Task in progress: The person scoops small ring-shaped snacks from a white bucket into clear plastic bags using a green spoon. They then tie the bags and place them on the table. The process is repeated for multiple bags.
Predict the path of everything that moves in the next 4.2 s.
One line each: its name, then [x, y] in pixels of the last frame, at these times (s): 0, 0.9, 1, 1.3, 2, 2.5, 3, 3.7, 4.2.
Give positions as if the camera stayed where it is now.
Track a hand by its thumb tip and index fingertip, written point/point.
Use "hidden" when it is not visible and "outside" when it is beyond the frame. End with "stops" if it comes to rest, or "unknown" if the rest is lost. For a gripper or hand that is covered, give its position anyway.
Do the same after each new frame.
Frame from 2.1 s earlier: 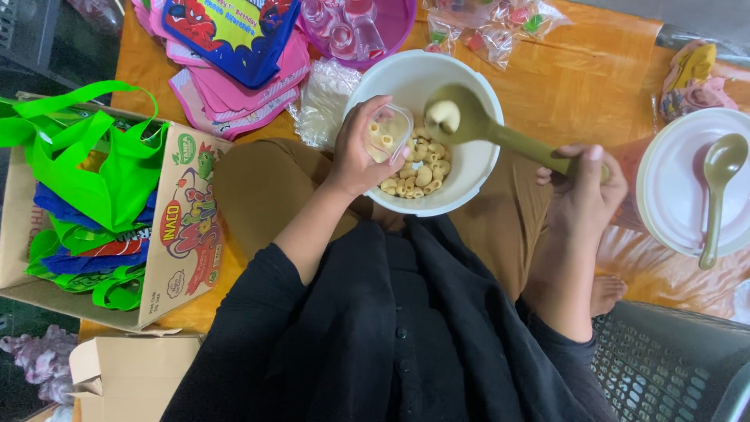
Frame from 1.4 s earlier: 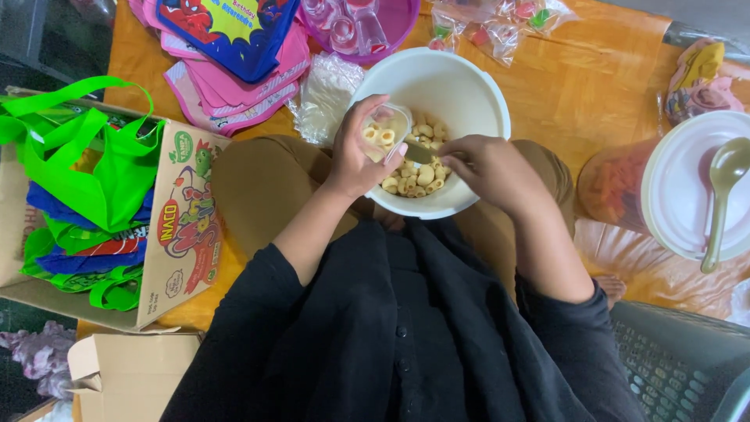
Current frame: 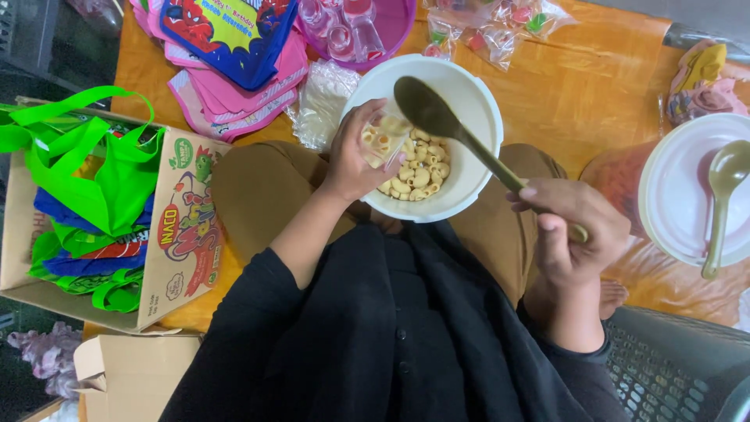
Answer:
olive green plastic spoon: [471, 143] [407, 169] [406, 166] [403, 171] [403, 170] [404, 172] [398, 178] [505, 156] [483, 109]
left hand: [400, 153]/[383, 104] [393, 139]/[381, 102] [395, 140]/[382, 103] [396, 142]/[382, 103] [399, 144]/[385, 104] [400, 143]/[385, 105] [399, 144]/[387, 106] [397, 150]/[379, 100] [393, 140]/[386, 107]
right hand: [555, 210]/[531, 191] [409, 160]/[408, 160] [411, 160]/[410, 160] [409, 163]/[407, 162] [410, 163]/[408, 162] [409, 162]/[410, 162] [405, 172]/[403, 169] [594, 158]/[564, 169] [511, 158]/[505, 152]

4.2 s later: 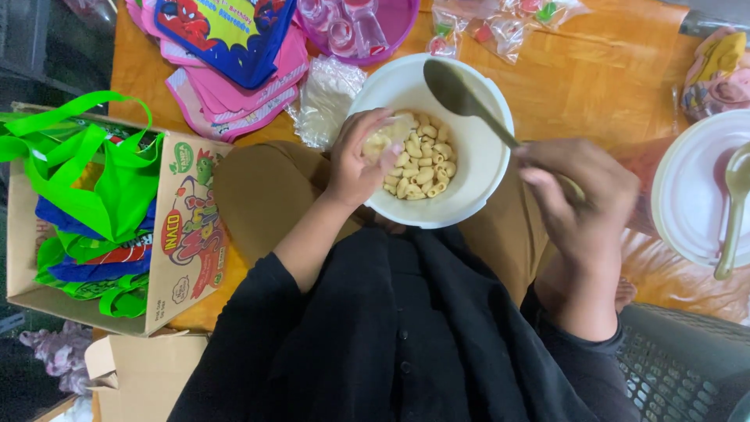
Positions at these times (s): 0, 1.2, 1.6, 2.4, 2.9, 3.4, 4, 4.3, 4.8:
olive green plastic spoon: [492, 122] [456, 173] [528, 152] [418, 171] [411, 177] [469, 175] [499, 132] [437, 151] [391, 175]
small clear plastic snack bag: [384, 137] [382, 138] [388, 143] [390, 139] [389, 153] [377, 132] [384, 138] [393, 133] [390, 133]
left hand: [397, 147]/[389, 114] [398, 143]/[383, 103] [409, 158]/[388, 108] [396, 139]/[405, 127] [415, 154]/[387, 155] [403, 152]/[367, 95] [409, 156]/[380, 101] [391, 138]/[397, 110] [389, 139]/[376, 129]
right hand: [522, 175]/[515, 166] [512, 140]/[499, 146] [618, 178]/[594, 176] [432, 178]/[425, 174] [419, 167]/[417, 170] [543, 139]/[527, 149] [566, 194]/[543, 182] [452, 166]/[444, 159] [396, 182]/[393, 184]

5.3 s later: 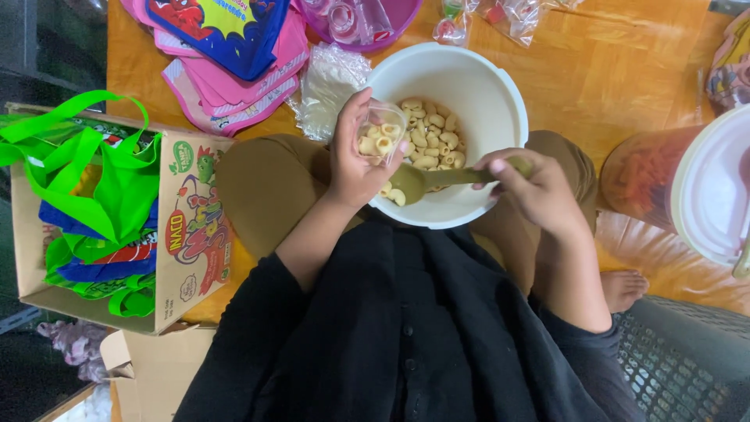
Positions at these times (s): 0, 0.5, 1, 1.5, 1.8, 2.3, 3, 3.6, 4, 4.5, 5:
olive green plastic spoon: [445, 178] [544, 171] [492, 180] [393, 176] [402, 174] [420, 171] [519, 220] [440, 178] [428, 258] stops
small clear plastic snack bag: [380, 131] [393, 140] [390, 142] [395, 138] [388, 136] [390, 137] [393, 144] [398, 155] [414, 149] [430, 146] [422, 152]
left hand: [402, 145]/[365, 92] [410, 155]/[389, 104] [405, 148]/[399, 114] [404, 142]/[408, 125] [414, 151]/[390, 101] [415, 152]/[385, 97] [416, 156]/[394, 104] [401, 146]/[404, 136] [404, 166]/[412, 118] [438, 188]/[432, 125] [432, 155]/[431, 130]
right hand: [493, 164]/[480, 164] [626, 188]/[594, 181] [523, 185]/[515, 176] [403, 185]/[400, 182] [403, 180]/[404, 177] [421, 165]/[416, 165] [592, 251]/[558, 218] [444, 161]/[435, 138] [418, 156]/[424, 144] [450, 137]/[461, 124] [436, 142]/[438, 147]

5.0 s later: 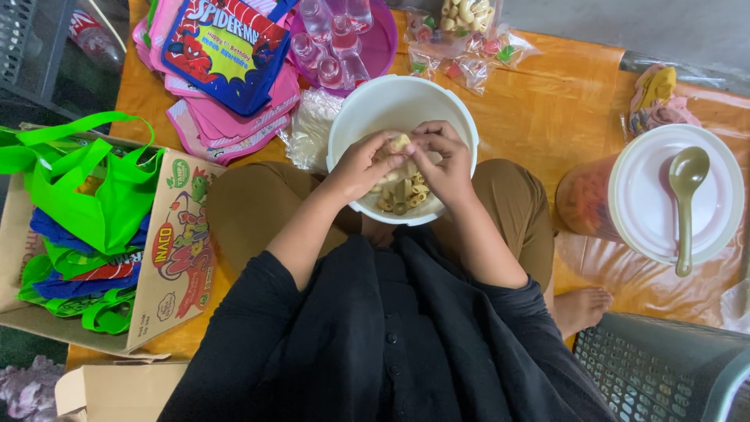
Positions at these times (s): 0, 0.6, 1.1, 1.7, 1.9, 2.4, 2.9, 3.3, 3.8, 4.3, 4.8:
small clear plastic snack bag: [396, 155] [395, 156] [381, 160] [382, 166] [382, 167] [382, 166] [383, 167] [382, 168] [383, 167] [385, 170] [383, 174]
left hand: [405, 155]/[403, 137] [402, 163]/[400, 155] [394, 148]/[393, 131] [392, 155]/[387, 145] [392, 157]/[388, 146] [392, 156]/[387, 148] [395, 161]/[392, 153] [390, 152]/[387, 147] [384, 145]/[383, 140] [388, 150]/[386, 148] [383, 151]/[383, 155]
right hand: [407, 145]/[409, 151] [410, 150]/[414, 142] [401, 150]/[405, 147] [405, 151]/[409, 148] [404, 154]/[408, 149] [404, 153]/[409, 149] [399, 156]/[401, 152] [401, 153]/[402, 151] [402, 149]/[405, 149] [398, 154]/[401, 152] [393, 161]/[403, 160]

